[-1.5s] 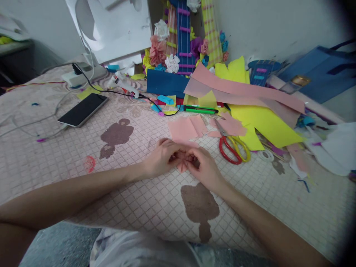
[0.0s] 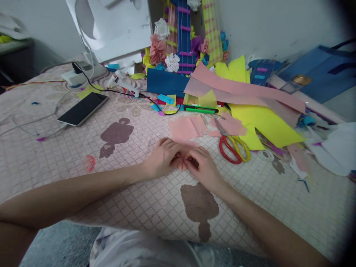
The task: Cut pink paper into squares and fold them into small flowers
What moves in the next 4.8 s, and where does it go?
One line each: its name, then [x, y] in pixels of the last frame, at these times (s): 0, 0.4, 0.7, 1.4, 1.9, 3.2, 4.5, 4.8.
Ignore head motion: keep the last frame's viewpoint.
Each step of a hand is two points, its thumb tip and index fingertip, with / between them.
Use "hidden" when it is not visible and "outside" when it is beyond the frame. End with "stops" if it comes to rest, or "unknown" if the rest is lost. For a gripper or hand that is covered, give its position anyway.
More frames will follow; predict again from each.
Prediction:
left hand: [180, 158]/[179, 159] [180, 158]/[180, 159] [181, 158]/[183, 159] [182, 172]/[184, 157] [183, 175]/[184, 158] [177, 165]/[184, 168] [183, 167]/[184, 167] [181, 168]/[184, 167]
right hand: [188, 161]/[187, 163] [188, 160]/[187, 163] [189, 161]/[186, 163] [186, 167]/[186, 163] [181, 167]/[185, 162] [190, 162]/[185, 159] [189, 162]/[184, 156] [199, 155]/[197, 148]

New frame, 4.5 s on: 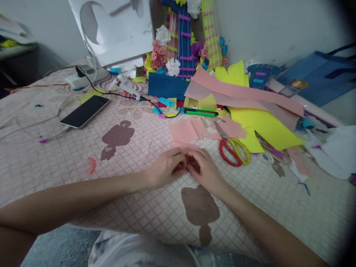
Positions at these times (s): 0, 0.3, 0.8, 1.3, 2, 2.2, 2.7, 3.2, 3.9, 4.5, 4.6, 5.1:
creased pink paper square: [185, 159] [187, 157] [188, 158] [188, 156] [187, 155] [184, 155] [189, 154] [189, 133] [191, 156] [190, 159] stops
left hand: [184, 170]/[184, 170] [182, 171]/[184, 169] [184, 176]/[182, 166] [184, 177]/[180, 167] [183, 176]/[186, 173] [173, 146]/[175, 146] [183, 148]/[178, 147] [176, 128]/[177, 129] [180, 149]/[179, 140] [182, 162]/[183, 147] [181, 165]/[181, 148] [176, 172]/[186, 162]
right hand: [190, 165]/[185, 159] [199, 158]/[197, 151] [194, 160]/[197, 151] [197, 147]/[195, 144] [194, 151]/[194, 157] [201, 145]/[201, 146] [198, 146]/[197, 141] [206, 138]/[200, 138] [200, 150]/[202, 154] [197, 146]/[197, 149] [194, 146]/[195, 149] [192, 144]/[191, 147]

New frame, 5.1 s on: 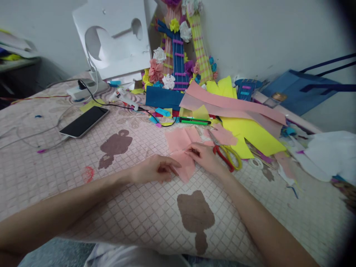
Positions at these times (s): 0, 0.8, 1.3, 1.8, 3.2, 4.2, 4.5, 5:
left hand: [172, 179]/[181, 169] [172, 161]/[172, 154] [173, 163]/[174, 162] [170, 177]/[177, 168] [173, 173]/[179, 172] [175, 174]/[177, 179] [178, 172]/[183, 168] [179, 172]/[180, 173]
right hand: [187, 152]/[186, 154] [188, 151]/[186, 153] [190, 150]/[189, 151] [187, 153]/[185, 155] [195, 182]/[191, 185] [191, 180]/[188, 183] [188, 175]/[187, 177] [189, 176]/[190, 179]

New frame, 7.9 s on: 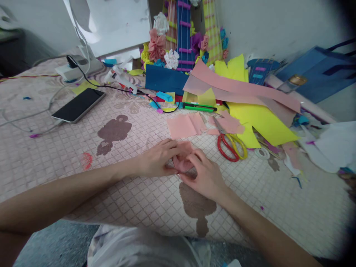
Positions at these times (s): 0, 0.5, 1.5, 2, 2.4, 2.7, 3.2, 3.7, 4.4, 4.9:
creased pink paper square: [183, 157] [183, 154] [187, 155] [186, 157] [183, 156] [184, 156] [186, 143] [182, 151] [180, 156] [179, 157]
left hand: [179, 169]/[183, 161] [182, 169]/[181, 162] [179, 170]/[184, 173] [178, 162]/[185, 166] [178, 146]/[175, 143] [175, 148]/[178, 145] [182, 150]/[180, 145] [176, 151]/[175, 148] [178, 146]/[172, 148] [177, 146]/[174, 146]
right hand: [182, 173]/[186, 164] [179, 169]/[187, 163] [199, 162]/[199, 160] [192, 150]/[197, 152] [192, 151]/[196, 145] [192, 149]/[194, 144] [198, 139]/[202, 143] [192, 146]/[196, 150] [191, 151]/[194, 153] [188, 148]/[188, 151]

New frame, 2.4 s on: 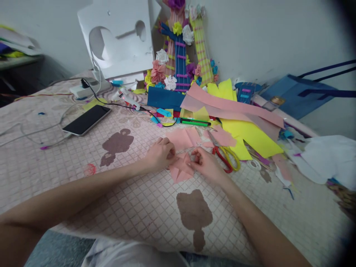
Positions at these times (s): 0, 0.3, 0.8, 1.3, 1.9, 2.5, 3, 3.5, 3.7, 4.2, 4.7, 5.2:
creased pink paper square: [181, 167] [181, 167] [183, 155] [179, 162] [178, 167] [177, 168] [176, 164] stops
left hand: [176, 158]/[173, 155] [173, 160]/[176, 157] [179, 161]/[178, 156] [174, 162]/[173, 159] [176, 158]/[170, 159] [175, 158]/[172, 158] [170, 158]/[169, 156] [165, 174]/[169, 175] [164, 174]/[166, 176] [165, 174]/[168, 174] [166, 169]/[169, 171] [165, 170]/[167, 171]
right hand: [189, 163]/[192, 157] [189, 161]/[191, 156] [193, 151]/[197, 155] [189, 157]/[193, 161] [187, 162]/[190, 165] [185, 160]/[185, 162] [192, 166]/[191, 166] [192, 173]/[184, 171] [189, 172]/[183, 171] [188, 171]/[182, 170] [186, 173]/[184, 173] [187, 172]/[184, 172]

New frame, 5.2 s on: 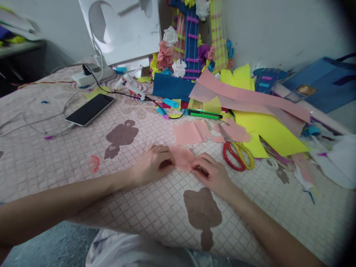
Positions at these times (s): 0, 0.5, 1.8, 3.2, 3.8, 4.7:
left hand: [172, 165]/[173, 166] [173, 164]/[172, 166] [175, 162]/[171, 163] [175, 163]/[171, 163] [182, 165]/[175, 163] [163, 143]/[167, 139]
right hand: [195, 169]/[192, 169] [193, 169]/[192, 169] [189, 166]/[195, 171] [189, 165]/[194, 171] [188, 165]/[189, 166] [205, 156]/[204, 156]

